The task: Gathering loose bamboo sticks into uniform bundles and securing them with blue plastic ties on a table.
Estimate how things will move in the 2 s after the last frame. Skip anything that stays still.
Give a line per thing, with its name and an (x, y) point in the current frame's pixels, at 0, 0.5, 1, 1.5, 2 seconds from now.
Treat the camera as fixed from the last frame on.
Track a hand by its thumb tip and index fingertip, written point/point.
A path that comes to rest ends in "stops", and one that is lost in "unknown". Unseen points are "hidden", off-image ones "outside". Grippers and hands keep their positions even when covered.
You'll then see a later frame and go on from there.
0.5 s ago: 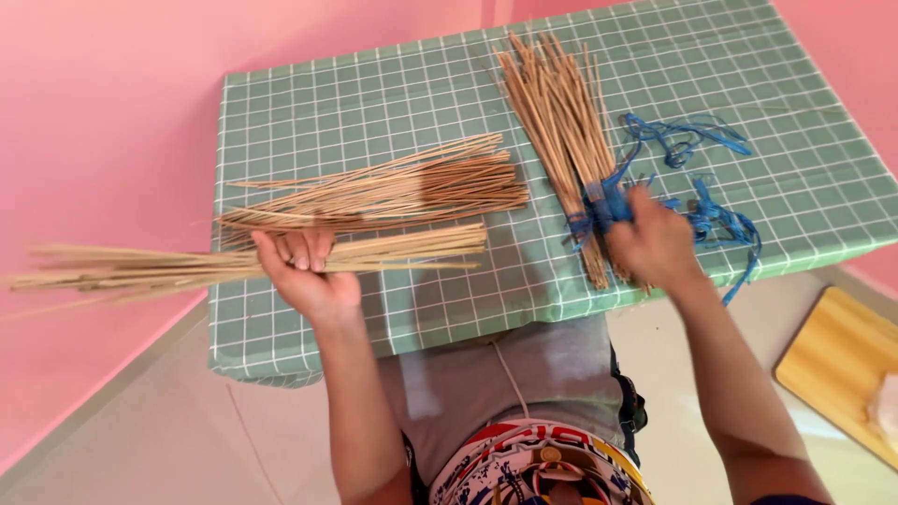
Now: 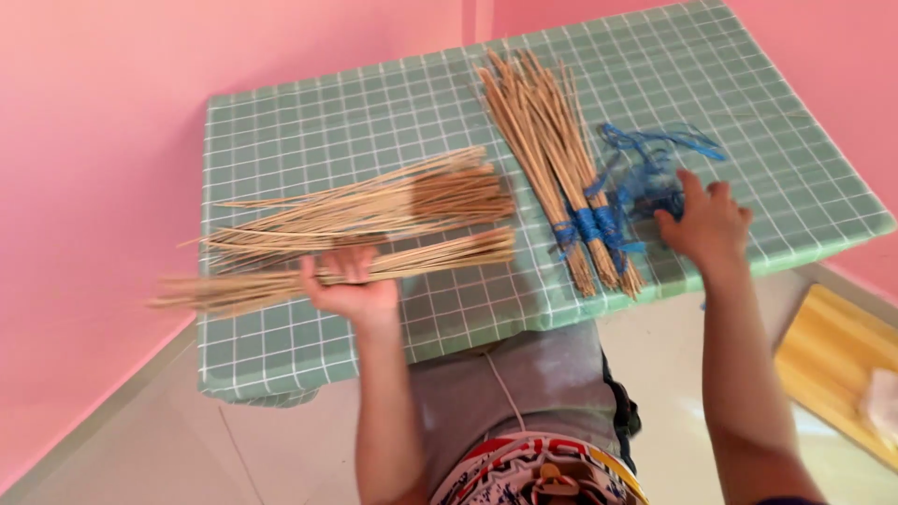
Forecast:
bunch of loose bamboo sticks: (344, 272) (371, 253) (377, 243) hidden hidden
blue plastic tie: (638, 189) (616, 208) stops
left hand: (304, 256)/(329, 275) (350, 230)/(388, 235) (382, 239)/(386, 243) (375, 256)/(377, 254) (357, 233)/(363, 228)
right hand: (660, 214)/(686, 170) (525, 272)/(514, 251) (533, 270)/(522, 235) (528, 271)/(519, 243) (520, 270)/(516, 268)

